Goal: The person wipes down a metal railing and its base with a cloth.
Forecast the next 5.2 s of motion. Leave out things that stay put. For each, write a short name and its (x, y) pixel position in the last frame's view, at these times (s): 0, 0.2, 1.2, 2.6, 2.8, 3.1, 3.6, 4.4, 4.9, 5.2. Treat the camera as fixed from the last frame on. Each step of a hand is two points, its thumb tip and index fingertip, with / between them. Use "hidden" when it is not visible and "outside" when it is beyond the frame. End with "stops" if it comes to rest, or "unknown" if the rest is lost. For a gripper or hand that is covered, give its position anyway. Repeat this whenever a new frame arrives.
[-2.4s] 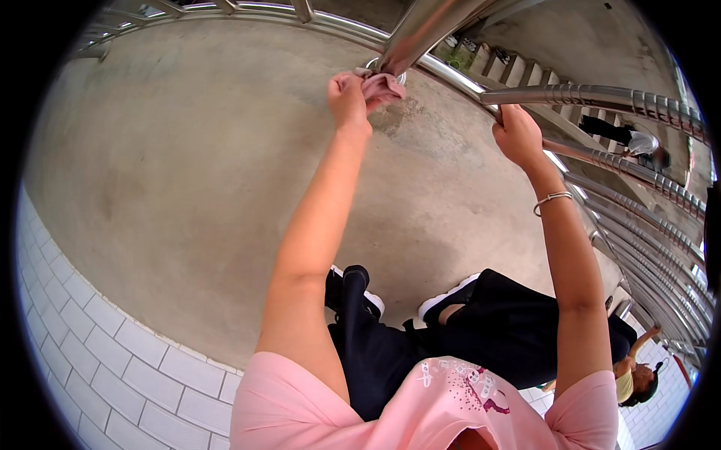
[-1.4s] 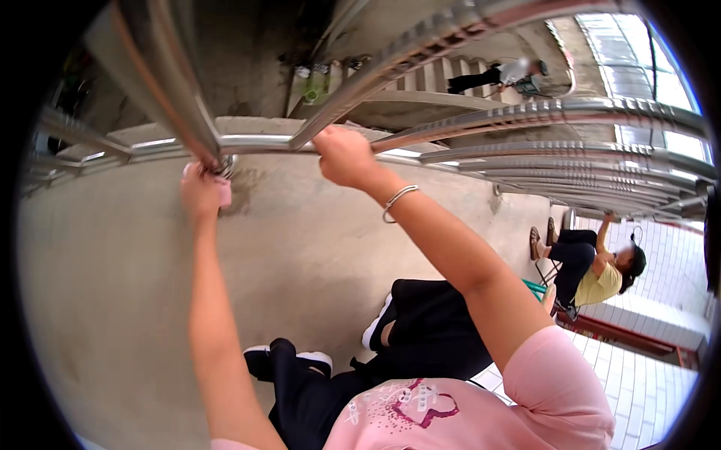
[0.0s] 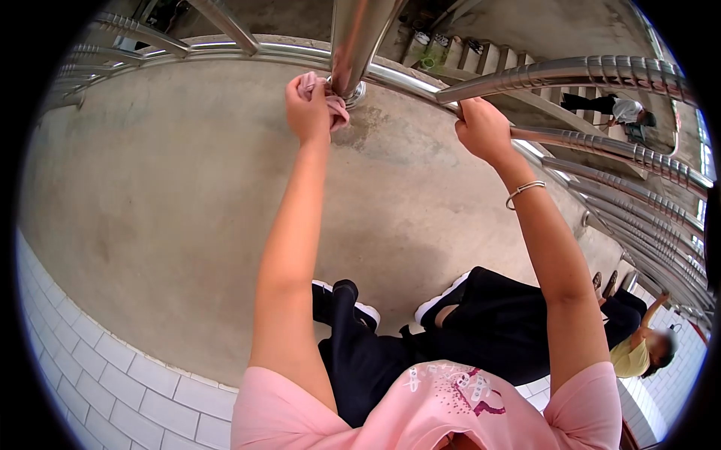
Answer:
pink cloth: (328, 103) (336, 110) (375, 135) (391, 128) (392, 133) (389, 125) (381, 131) (375, 131) (357, 133) (348, 126)
left hand: (322, 79)/(312, 76) (330, 93)/(326, 80) (363, 99)/(376, 106) (393, 98)/(385, 85) (392, 107)/(385, 93) (390, 119)/(384, 105) (369, 127)/(360, 105) (355, 121)/(349, 104) (334, 100)/(326, 90) (322, 85)/(322, 78)

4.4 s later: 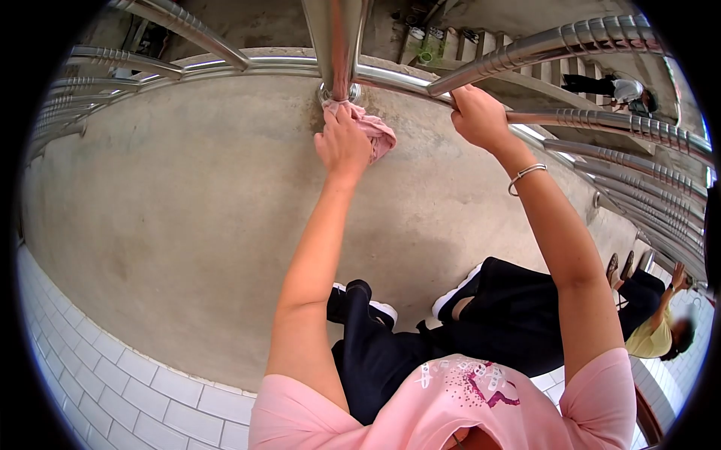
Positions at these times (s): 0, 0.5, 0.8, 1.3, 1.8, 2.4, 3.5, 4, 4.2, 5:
pink cloth: (373, 130) (356, 134) (347, 128) (353, 131) (371, 128) (387, 143) (177, 130) (168, 128) (127, 161) (57, 251)
left hand: (353, 123)/(345, 107) (330, 105)/(321, 95) (317, 91)/(316, 84) (324, 112)/(324, 114) (338, 107)/(367, 105) (382, 137)/(389, 123) (154, 136)/(171, 118) (155, 121)/(162, 109) (123, 159)/(119, 153) (51, 292)/(57, 288)
right hand: (463, 105)/(455, 91) (462, 105)/(456, 92) (458, 106)/(459, 100) (459, 106)/(459, 99) (462, 104)/(455, 92) (455, 108)/(450, 88) (136, 147)/(139, 142) (91, 157)/(91, 156) (84, 132)/(85, 126) (97, 110)/(103, 89)

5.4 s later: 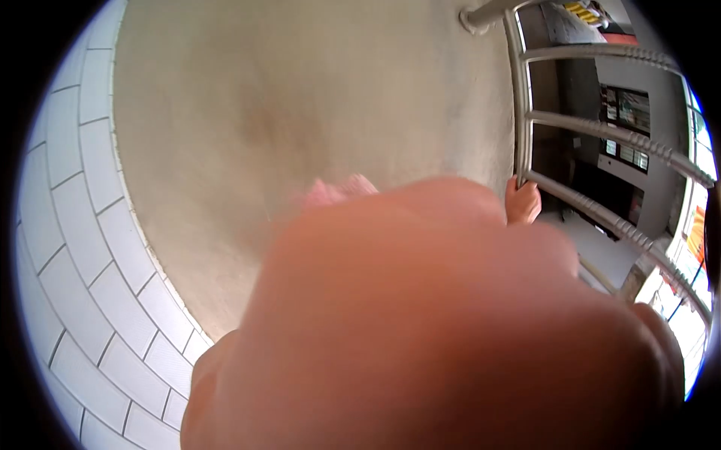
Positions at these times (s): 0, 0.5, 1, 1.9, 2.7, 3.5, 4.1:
pink cloth: (336, 191) (508, 40) (466, 17) outside (469, 14) (478, 24) outside
left hand: (552, 327)/(539, 326) outside/(509, 18) outside/(466, 5) outside outside (476, 9)/(474, 9) outside
right hand: (513, 174)/(521, 184) (515, 173)/(524, 174) (514, 174)/(524, 175) (526, 129)/(545, 132) (516, 103)/(525, 114) stops

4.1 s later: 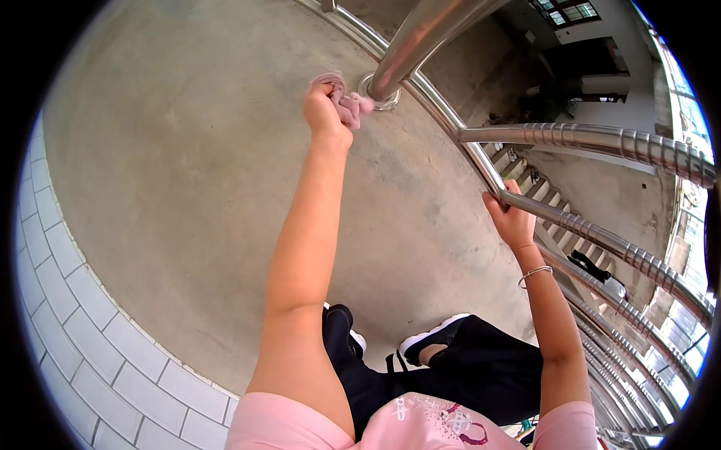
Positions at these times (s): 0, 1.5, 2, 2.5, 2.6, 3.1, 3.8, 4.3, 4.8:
pink cloth: (345, 102) (346, 82) (365, 97) (410, 105) (410, 105) (372, 109) (374, 124) (367, 135) (365, 131)
left hand: (328, 85)/(325, 88) (346, 87)/(331, 74) (370, 101)/(360, 92) (412, 111)/(403, 90) (411, 114)/(399, 91) (362, 118)/(366, 102) (392, 121)/(395, 106) (410, 109)/(387, 79) (408, 109)/(387, 91)

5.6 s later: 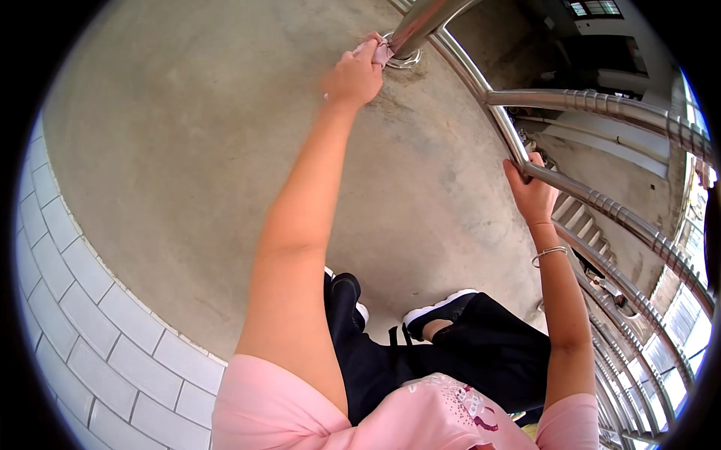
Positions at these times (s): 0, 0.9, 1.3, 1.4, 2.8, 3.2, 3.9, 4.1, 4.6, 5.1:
pink cloth: (379, 52) (380, 96) (376, 96) (383, 97) hidden (339, 30) (360, 59) (393, 66) (409, 36) (392, 55)
left hand: (374, 58)/(370, 39) (435, 64)/(432, 47) (426, 67)/(412, 39) (429, 65)/(414, 35) (401, 31)/(386, 22) (406, 12)/(397, 11) (390, 65)/(385, 61) (414, 72)/(407, 65) (428, 45)/(420, 30) (383, 45)/(382, 35)

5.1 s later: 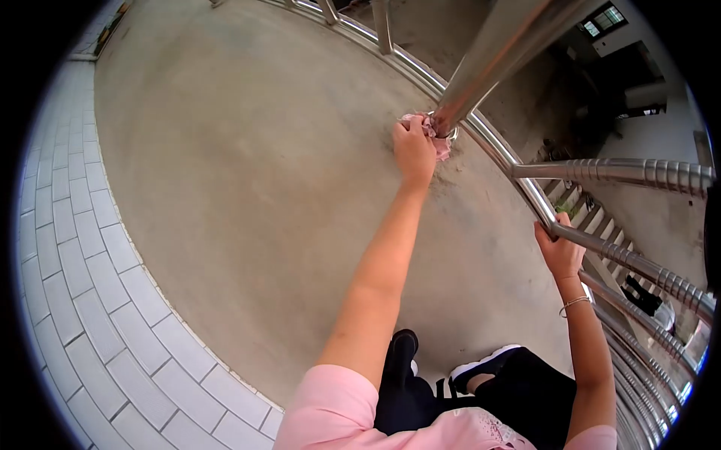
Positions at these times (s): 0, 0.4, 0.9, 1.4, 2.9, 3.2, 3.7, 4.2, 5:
pink cloth: (433, 135) (427, 192) (389, 212) (426, 177) (433, 142) (424, 107) (423, 124) (425, 133) (452, 147)
left hand: (424, 127)/(422, 117) (430, 178)/(429, 172) (390, 192)/(388, 201) (428, 146)/(433, 153) (431, 134)/(423, 133) (419, 108)/(417, 107) (421, 127)/(421, 123) (423, 137)/(420, 136) (441, 151)/(448, 139)
right hand: (538, 222)/(554, 223) (537, 227)/(551, 226) (542, 233)/(553, 230) (545, 237)/(555, 225) (512, 182)/(525, 179) (513, 182)/(525, 178) (513, 181)/(524, 178) (513, 183)/(527, 187) (507, 176)/(522, 182)

